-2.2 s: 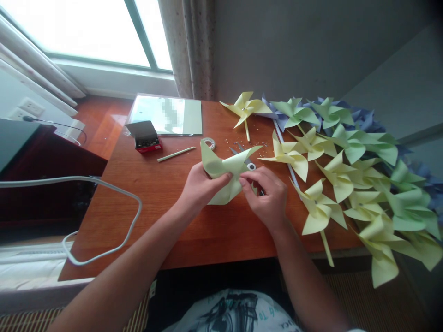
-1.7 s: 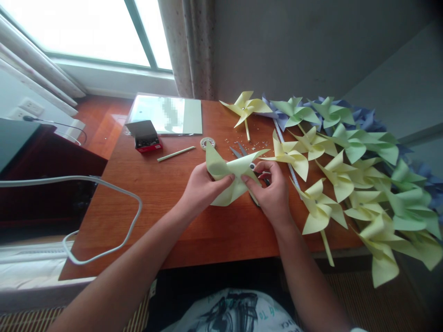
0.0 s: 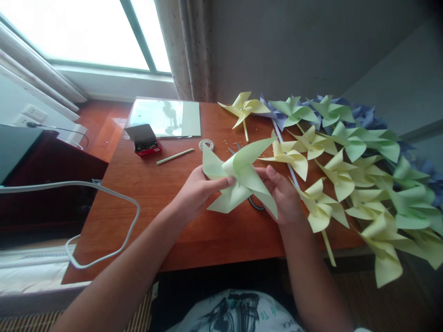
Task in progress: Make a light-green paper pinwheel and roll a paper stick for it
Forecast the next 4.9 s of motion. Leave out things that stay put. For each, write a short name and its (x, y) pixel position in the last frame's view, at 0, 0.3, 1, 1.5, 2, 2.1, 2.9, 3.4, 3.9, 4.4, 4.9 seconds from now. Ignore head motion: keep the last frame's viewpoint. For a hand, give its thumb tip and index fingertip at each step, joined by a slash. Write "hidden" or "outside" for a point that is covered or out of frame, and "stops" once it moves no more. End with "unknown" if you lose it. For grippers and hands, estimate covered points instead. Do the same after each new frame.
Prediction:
light-green paper pinwheel: (237, 178) (241, 182) (243, 187) (237, 180) (225, 168) (227, 169) (230, 171) (231, 172) (238, 182) (237, 182) (244, 176)
left hand: (237, 182)/(235, 173) (240, 186)/(239, 178) (241, 193)/(243, 181) (238, 183)/(237, 174) (230, 171)/(222, 171) (231, 173)/(224, 173) (235, 178)/(231, 175) (235, 177)/(230, 174) (236, 182)/(238, 182) (238, 185)/(239, 182) (181, 155)/(180, 153)
right hand: (267, 166)/(248, 172) (242, 191)/(238, 182) (244, 193)/(241, 190) (244, 185)/(244, 180) (245, 177)/(242, 179) (243, 177)/(240, 179) (241, 177)/(241, 180) (246, 175)/(251, 176) (243, 182)/(246, 182) (243, 184)/(244, 186) (247, 179)/(249, 176)

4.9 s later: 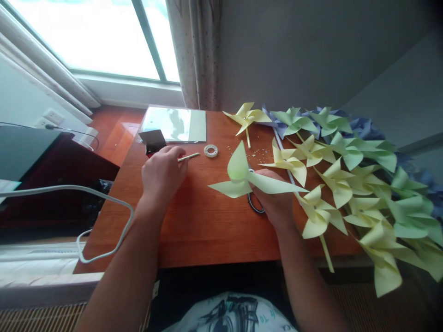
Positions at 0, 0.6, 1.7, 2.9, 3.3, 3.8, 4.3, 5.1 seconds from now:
light-green paper pinwheel: (246, 179) (247, 177) (249, 157) (262, 168) (262, 167) (261, 167) (259, 168) (257, 168)
rolled light-green paper stick: (183, 159) (184, 163) hidden (226, 161) (224, 161) (223, 161) (218, 160) (219, 162)
left hand: (189, 158)/(187, 156) (178, 162)/(181, 166) (243, 165)/(238, 156) (230, 154)/(236, 153) (231, 152)/(238, 156) (231, 154)/(233, 154) (224, 147)/(234, 155) (226, 149)/(236, 159)
right hand: (248, 181)/(251, 179) (249, 182)/(252, 177) (252, 153)/(252, 153) (259, 154)/(253, 165) (260, 154)/(254, 164) (258, 160)/(258, 160) (257, 161)/(257, 163) (257, 160)/(255, 164)

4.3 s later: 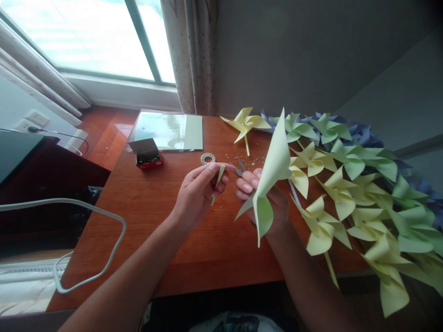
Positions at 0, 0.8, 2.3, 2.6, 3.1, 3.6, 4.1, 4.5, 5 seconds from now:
light-green paper pinwheel: (264, 188) (261, 189) (241, 212) (244, 207) (240, 208) (242, 207) (242, 210) stops
rolled light-green paper stick: (217, 184) (219, 185) (231, 192) (241, 189) stops
left hand: (224, 165)/(235, 172) (226, 166)/(237, 176) (242, 181)/(238, 187) (241, 186)/(237, 192) (240, 188)/(240, 192) (239, 188)/(238, 192) (241, 189)/(238, 193) (240, 189)/(239, 193) (237, 190)/(238, 194)
right hand: (261, 181)/(261, 182) (262, 182)/(259, 183) (246, 206)/(239, 204) (253, 199)/(242, 199) (250, 198)/(239, 199) (247, 201)/(239, 200) (249, 200)/(239, 199) (247, 201)/(240, 201) (245, 204)/(240, 203)

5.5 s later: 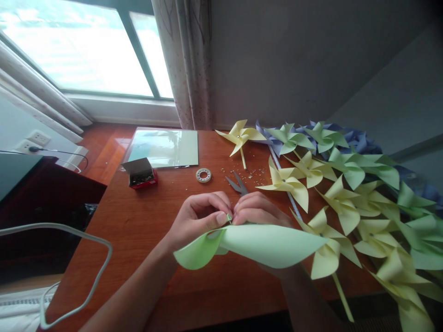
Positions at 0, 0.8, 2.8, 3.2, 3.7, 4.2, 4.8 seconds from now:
light-green paper pinwheel: (234, 241) (233, 238) (230, 252) (229, 252) (248, 208) (242, 198) (208, 162)
rolled light-green paper stick: (229, 219) (229, 220) (232, 228) (231, 227) hidden hidden (216, 200)
left hand: (229, 218)/(231, 222) (230, 222)/(229, 224) (232, 229)/(229, 230) (233, 228)/(231, 228) (230, 217)/(237, 212) (232, 221)/(235, 207) (214, 188)/(217, 191)

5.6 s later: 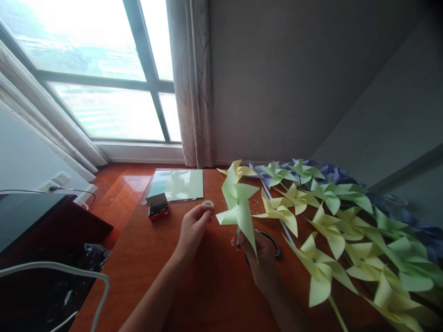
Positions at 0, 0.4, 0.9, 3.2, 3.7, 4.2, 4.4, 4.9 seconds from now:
light-green paper pinwheel: (237, 203) (235, 223) (235, 227) (237, 192) (231, 193) (226, 195) (224, 196) (212, 202)
rolled light-green paper stick: (238, 236) hidden hidden (241, 221) (238, 228) (235, 235) (234, 238) (222, 232)
left hand: (214, 211)/(215, 211) (202, 205)/(203, 205) (203, 205)/(204, 206) (206, 207)/(207, 209) (207, 208)/(207, 210) (207, 207)/(207, 209) (208, 206)/(210, 206) (202, 215)/(211, 209)
right hand: (239, 234)/(233, 244) (240, 250)/(235, 262) (238, 252)/(229, 258) (242, 225)/(235, 229) unknown

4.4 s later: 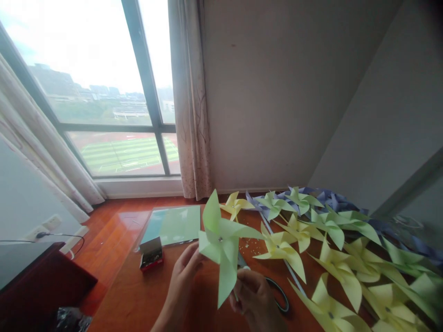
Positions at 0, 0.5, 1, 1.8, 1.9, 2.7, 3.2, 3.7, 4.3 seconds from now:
light-green paper pinwheel: (221, 239) (210, 247) (200, 255) (200, 254) (200, 253) (232, 248) (246, 257) (239, 250) (237, 250)
rolled light-green paper stick: (235, 292) (222, 284) (215, 283) (215, 284) (217, 280) hidden hidden hidden hidden
left hand: (206, 251)/(209, 250) (199, 264)/(209, 256) (204, 255)/(205, 248) (205, 254)/(205, 248) (205, 253)/(204, 248) (227, 269)/(223, 263) (232, 279)/(230, 265) (248, 291)/(244, 287) (251, 301)/(248, 307)
right hand: (235, 281)/(226, 292) (222, 282)/(221, 296) (217, 287)/(218, 307) (217, 290)/(216, 301) (219, 288)/(217, 291) (260, 286)/(252, 289) (272, 298)/(266, 298) (259, 287)/(254, 285) (256, 288)/(251, 284)

